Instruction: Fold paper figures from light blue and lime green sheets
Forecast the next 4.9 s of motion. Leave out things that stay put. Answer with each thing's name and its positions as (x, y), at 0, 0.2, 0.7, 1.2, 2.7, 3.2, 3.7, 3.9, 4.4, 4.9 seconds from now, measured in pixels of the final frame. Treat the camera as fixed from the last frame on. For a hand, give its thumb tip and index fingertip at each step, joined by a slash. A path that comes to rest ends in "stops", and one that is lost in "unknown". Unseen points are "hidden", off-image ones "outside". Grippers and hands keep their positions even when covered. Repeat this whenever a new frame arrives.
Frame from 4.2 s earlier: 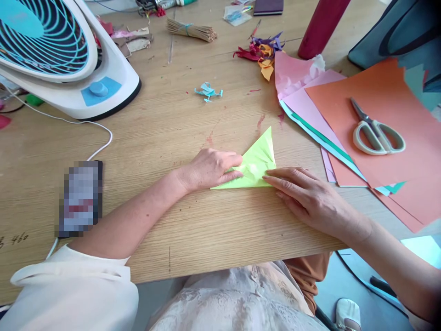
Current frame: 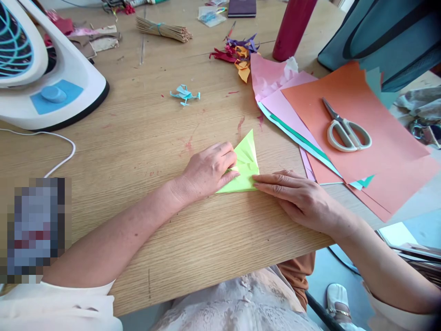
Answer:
right hand: (278, 193)/(253, 188) (277, 198)/(253, 188) (279, 199)/(257, 191) (277, 201)/(257, 194) (272, 203)/(251, 196) (267, 206)/(249, 196) (265, 207)/(246, 193) (265, 207)/(247, 193) (258, 208)/(247, 195) (248, 211)/(239, 194)

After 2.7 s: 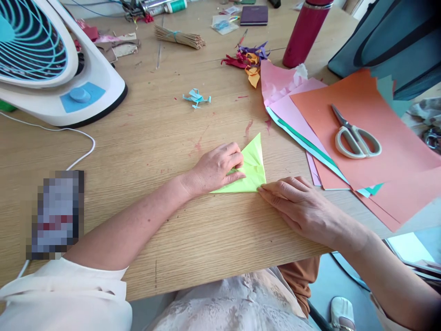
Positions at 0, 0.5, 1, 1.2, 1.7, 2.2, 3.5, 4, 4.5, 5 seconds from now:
right hand: (276, 204)/(256, 197) (272, 207)/(254, 196) (270, 208)/(252, 194) (270, 208)/(252, 193) (263, 209)/(252, 196) (253, 211)/(245, 194) (230, 215)/(227, 194) (226, 215)/(222, 193) stops

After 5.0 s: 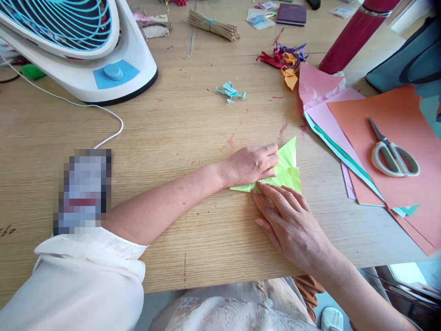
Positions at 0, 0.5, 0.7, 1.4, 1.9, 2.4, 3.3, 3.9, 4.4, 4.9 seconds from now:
lime green folded paper: (281, 171) (282, 172) (281, 172) (277, 171) (275, 171) (275, 174) (274, 167) (278, 155) (260, 175) (261, 178)
left hand: (275, 171)/(267, 170) (273, 169)/(273, 166) (274, 167)/(270, 168) (262, 162)/(263, 167) (261, 162)/(264, 169) (258, 161)/(264, 168) (271, 151)/(267, 160) (297, 113)/(285, 111) (295, 125)/(286, 131) (291, 110)/(290, 124)
right hand: (258, 218)/(253, 193) (257, 217)/(250, 192) (255, 217)/(249, 192) (247, 213)/(241, 190) (241, 210)/(235, 187) (235, 208)/(230, 189) (302, 187)/(285, 180) (303, 165)/(291, 179) (273, 182)/(283, 195) (276, 177)/(277, 190)

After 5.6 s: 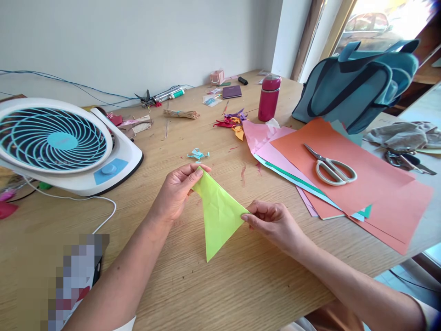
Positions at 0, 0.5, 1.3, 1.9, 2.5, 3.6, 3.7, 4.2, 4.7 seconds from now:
lime green folded paper: (218, 212) (227, 218) (234, 223) (235, 225) (237, 225) (231, 229) (228, 231) (226, 254) (224, 255)
left hand: (206, 171)/(209, 172) (206, 177)/(212, 175) (208, 194)/(216, 184) (208, 199)/(213, 187) (208, 200)/(214, 188) (205, 189)/(209, 192) (204, 187)/(207, 192) (225, 201)/(225, 207) (230, 202)/(234, 203)
right hand: (242, 216)/(246, 224) (246, 209)/(250, 219) (257, 211)/(262, 223) (259, 213)/(267, 225) (260, 211)/(266, 222) (254, 219)/(263, 231) (252, 221)/(262, 233) (250, 256)/(243, 237) (248, 259)/(241, 255)

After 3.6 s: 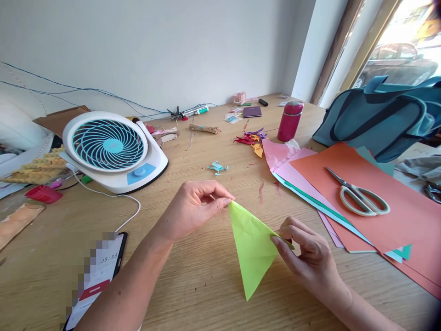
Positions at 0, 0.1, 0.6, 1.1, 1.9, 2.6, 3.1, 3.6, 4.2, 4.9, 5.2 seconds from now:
lime green folded paper: (252, 245) (249, 246) (242, 272) (239, 273) (242, 274) (242, 283) (242, 275) (246, 281) (247, 281) (242, 273) (246, 276)
left hand: (231, 201)/(233, 205) (230, 199)/(231, 204) (243, 216)/(243, 222) (248, 218)/(252, 219) (248, 231)/(260, 223) (256, 244)/(257, 220) (247, 236)/(256, 229) (251, 247)/(259, 230) (251, 254)/(262, 236) (253, 243)/(249, 216) (253, 241)/(251, 214)
right hand: (275, 239)/(284, 253) (273, 240)/(284, 255) (268, 279)/(260, 256) (264, 283)/(256, 276) (267, 287)/(257, 274) (266, 288)/(254, 264) (263, 281)/(255, 264) (263, 282)/(254, 261) (267, 284)/(259, 277) (274, 297)/(266, 297) (282, 291)/(270, 286)

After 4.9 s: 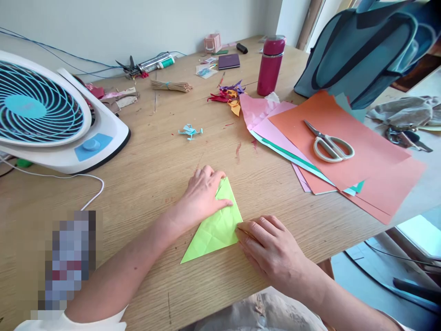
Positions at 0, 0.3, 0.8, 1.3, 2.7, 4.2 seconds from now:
lime green folded paper: (218, 228) (221, 230) (226, 219) (228, 223) (219, 181) (233, 190)
left hand: (229, 201)/(224, 178) (229, 200)/(226, 175) (229, 175)/(223, 181) (234, 171)/(226, 184) (192, 134)/(213, 150) (242, 191)/(241, 187)
right hand: (246, 241)/(239, 243) (252, 236)/(242, 233) (228, 181)/(236, 189) (229, 181)/(243, 190) (244, 187)/(260, 189) (242, 161)/(249, 171)

